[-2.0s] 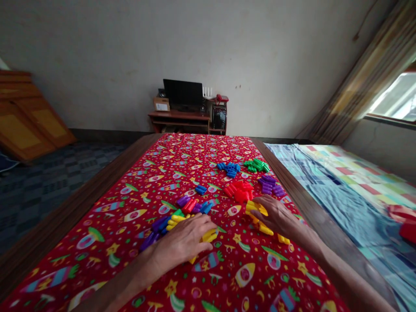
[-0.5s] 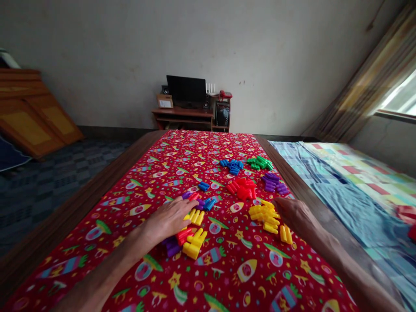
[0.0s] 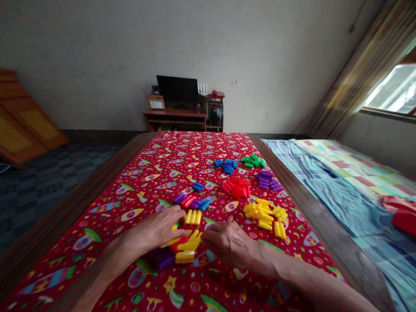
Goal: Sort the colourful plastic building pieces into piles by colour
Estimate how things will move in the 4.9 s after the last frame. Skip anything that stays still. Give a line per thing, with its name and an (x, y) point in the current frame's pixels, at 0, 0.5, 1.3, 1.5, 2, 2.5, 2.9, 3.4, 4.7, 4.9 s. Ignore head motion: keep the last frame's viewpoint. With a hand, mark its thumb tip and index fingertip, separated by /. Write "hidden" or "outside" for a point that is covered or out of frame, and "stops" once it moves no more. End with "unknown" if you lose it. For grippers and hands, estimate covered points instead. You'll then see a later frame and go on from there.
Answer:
yellow building piece: (174, 229) (195, 219) (273, 212) (278, 213) (278, 213) hidden hidden hidden hidden hidden
yellow three-prong piece: (193, 218) (196, 214) (200, 208) (206, 212) (240, 221) (266, 228) stops
yellow building piece: (191, 241) (191, 241) (191, 241) (191, 241) (198, 237) (203, 234) (209, 236) (275, 201) hidden hidden
yellow building piece: (185, 257) (185, 257) (185, 257) (185, 257) (185, 257) (194, 236) (199, 224) (212, 228) (251, 224) (251, 224)
left hand: (182, 229)/(183, 224) (195, 209)/(201, 208) (199, 211)/(205, 201) (207, 217)/(211, 202) (212, 238)/(219, 216) (194, 244)/(207, 228) (205, 222)/(208, 221) (211, 235)/(218, 221) (234, 229)/(240, 205) (197, 222)/(201, 210)
right hand: (210, 245)/(211, 250) (191, 235)/(186, 216) (276, 206)/(274, 204) (272, 203)/(272, 206) (243, 233)/(234, 219) (268, 231)/(258, 219) (216, 241)/(207, 234) (279, 207)/(280, 213) (272, 201)/(264, 192) (242, 213)/(233, 205)

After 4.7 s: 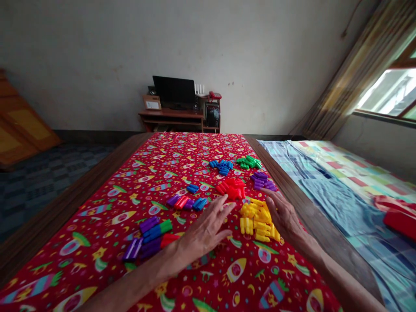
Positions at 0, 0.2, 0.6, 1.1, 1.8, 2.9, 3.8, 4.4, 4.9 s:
blue building piece: (200, 204) (200, 204) (217, 182) (230, 165) hidden hidden hidden hidden hidden
blue building piece: (192, 189) (192, 189) (192, 189) (192, 189) (192, 189) (208, 163) hidden hidden hidden
red building piece: (181, 202) (181, 202) (181, 202) (181, 202) (181, 202) (170, 201) (225, 182) hidden hidden
red building piece: (170, 239) (170, 239) (170, 239) (170, 239) (170, 239) (170, 239) (170, 239) (170, 239) (184, 211)
green building piece: (166, 226) (166, 226) (166, 226) (166, 226) (166, 226) (166, 226) (166, 226) (166, 226) (177, 205)
blue building piece: (152, 233) (152, 233) (152, 233) (152, 233) (152, 233) (152, 233) (152, 233) (152, 233) (171, 211)
purple building piece: (189, 205) (189, 205) (189, 205) (190, 208) (191, 213) (191, 213) (191, 213) (191, 213) (190, 202)
purple building piece: (173, 200) (173, 200) (175, 202) (178, 203) (183, 205) stops
purple building piece: (158, 264) (158, 264) (158, 264) (158, 264) (158, 264) (158, 264) (158, 264) (159, 264) (186, 220)
purple building piece: (151, 248) (151, 248) (151, 248) (151, 248) (151, 248) (151, 248) (151, 248) (151, 250) (174, 218)
left hand: (228, 231)/(235, 206) (191, 225)/(196, 212) (181, 203)/(183, 189) (195, 213)/(192, 205) (186, 206)/(187, 200) (173, 193)/(177, 187) (172, 193)/(178, 191) (152, 263)/(158, 215) (185, 224)/(184, 198)
right hand: (266, 202)/(258, 193) (236, 215)/(227, 207) (198, 214)/(193, 213) (229, 159)/(227, 160) (222, 160)/(218, 161) (209, 161)/(210, 166) (232, 179)/(226, 184) (225, 199)/(214, 201) (187, 209)/(185, 207)

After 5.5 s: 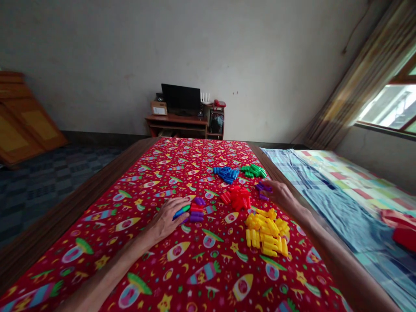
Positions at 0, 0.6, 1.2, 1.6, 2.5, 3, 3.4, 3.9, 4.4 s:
green building piece: (186, 208) (186, 209) (186, 209) (186, 210) (182, 209) (186, 209) (187, 208) (203, 209) (208, 217)
blue building piece: (178, 213) (177, 213) (175, 213) (174, 214) (170, 210) (177, 211) (176, 211) (190, 210) (191, 198)
purple building piece: (199, 201) (199, 201) (227, 178) (256, 188) hidden hidden hidden hidden hidden
purple building piece: (196, 218) (196, 218) (196, 218) (196, 218) (193, 219) (234, 187) (263, 188) hidden hidden
left hand: (187, 214)/(191, 204) (185, 211)/(190, 206) (183, 209)/(189, 207) (184, 209)/(188, 209) (178, 202)/(181, 203) (182, 211)/(184, 206) (182, 210)/(182, 208) (196, 211)/(196, 207) (194, 202)/(197, 196)
right hand: (264, 190)/(259, 187) (254, 190)/(250, 192) (225, 179)/(224, 180) (253, 185)/(252, 186) (192, 220)/(189, 218) (232, 190)/(227, 183) (269, 187)/(264, 185) (214, 213)/(209, 213) (210, 223)/(211, 223)

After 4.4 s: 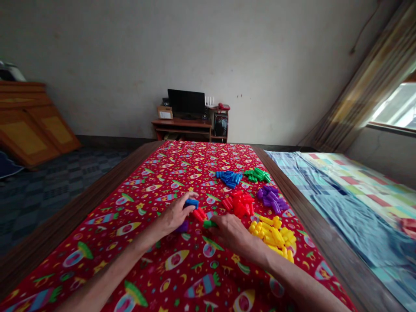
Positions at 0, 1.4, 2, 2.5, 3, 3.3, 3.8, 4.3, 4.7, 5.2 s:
green building piece: (209, 224) (201, 251) (201, 251) (201, 251) (201, 251) (201, 251) (201, 251) (201, 251) (201, 249) (202, 216)
purple building piece: hidden (185, 210) (272, 196) hidden hidden hidden hidden hidden hidden hidden
purple building piece: (183, 227) (183, 227) (184, 226) (183, 221) (201, 228) (270, 188) hidden hidden hidden hidden
purple building piece: hidden (166, 232) (166, 232) (166, 232) (166, 232) (166, 232) (200, 234) (212, 226) (270, 187) hidden
left hand: (195, 208)/(198, 201) (185, 212)/(184, 203) (180, 230)/(184, 219) (181, 225)/(186, 217) (202, 233)/(204, 230) (199, 223)/(200, 224) (195, 242)/(203, 231) (210, 227)/(211, 213) (199, 253)/(208, 244) (202, 223)/(203, 214)
right hand: (211, 231)/(212, 230) (190, 213)/(184, 211) (267, 195)/(278, 206) (269, 195)/(279, 207) (210, 230)/(207, 228) (274, 188)/(273, 190) (285, 197)/(284, 204) (211, 232)/(210, 227) (271, 184)/(273, 191) (249, 194)/(249, 199)

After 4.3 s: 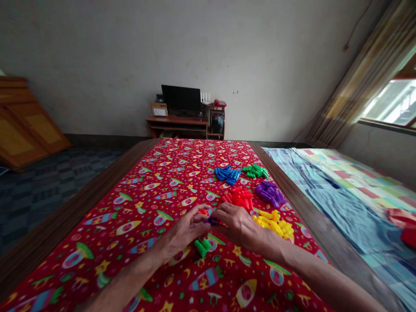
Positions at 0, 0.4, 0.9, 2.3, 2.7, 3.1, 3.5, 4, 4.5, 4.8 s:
red building piece: (203, 211) (203, 211) hidden (199, 211) (199, 212) (196, 215) (227, 198) hidden hidden hidden
green building piece: (202, 247) (202, 244) (203, 212) (252, 168) hidden hidden hidden hidden hidden hidden
purple building piece: (213, 221) (268, 182) hidden hidden hidden hidden hidden hidden hidden hidden
left hand: (211, 222)/(211, 209) (201, 248)/(209, 239) (203, 219)/(203, 210) (192, 213)/(198, 206) (193, 213)/(197, 210) (195, 216)/(195, 217) (192, 207)/(194, 211) (189, 209)/(194, 212) (188, 212)/(193, 215) (185, 220)/(191, 221)
right hand: (212, 227)/(211, 222) (269, 180)/(271, 186) (248, 190)/(248, 194) (252, 169)/(255, 168) (245, 169)/(246, 172) (202, 225)/(198, 218) (230, 191)/(226, 192) (221, 209)/(226, 218) outside/(191, 301) outside/(191, 300)

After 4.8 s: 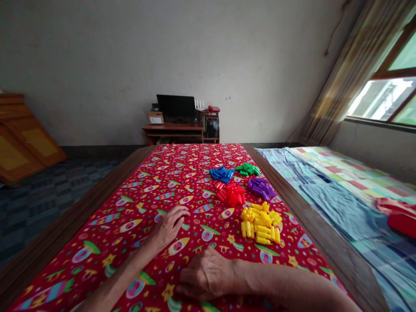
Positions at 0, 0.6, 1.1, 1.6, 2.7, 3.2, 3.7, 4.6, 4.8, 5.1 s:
left hand: (183, 216)/(189, 217) (204, 193)/(211, 188) (217, 193)/(223, 188) (220, 206)/(230, 196) (237, 208)/(241, 204) (209, 185)/(217, 180) (159, 208)/(165, 209) (163, 210)/(168, 209) stops
right hand: (178, 296)/(190, 284) (193, 239)/(195, 240) (193, 240)/(194, 240) (196, 244)/(195, 244) (197, 245)/(195, 245) (196, 246)/(195, 245) (197, 245)/(196, 246) (247, 174)/(239, 171) (288, 166)/(270, 165) (283, 171)/(267, 173)

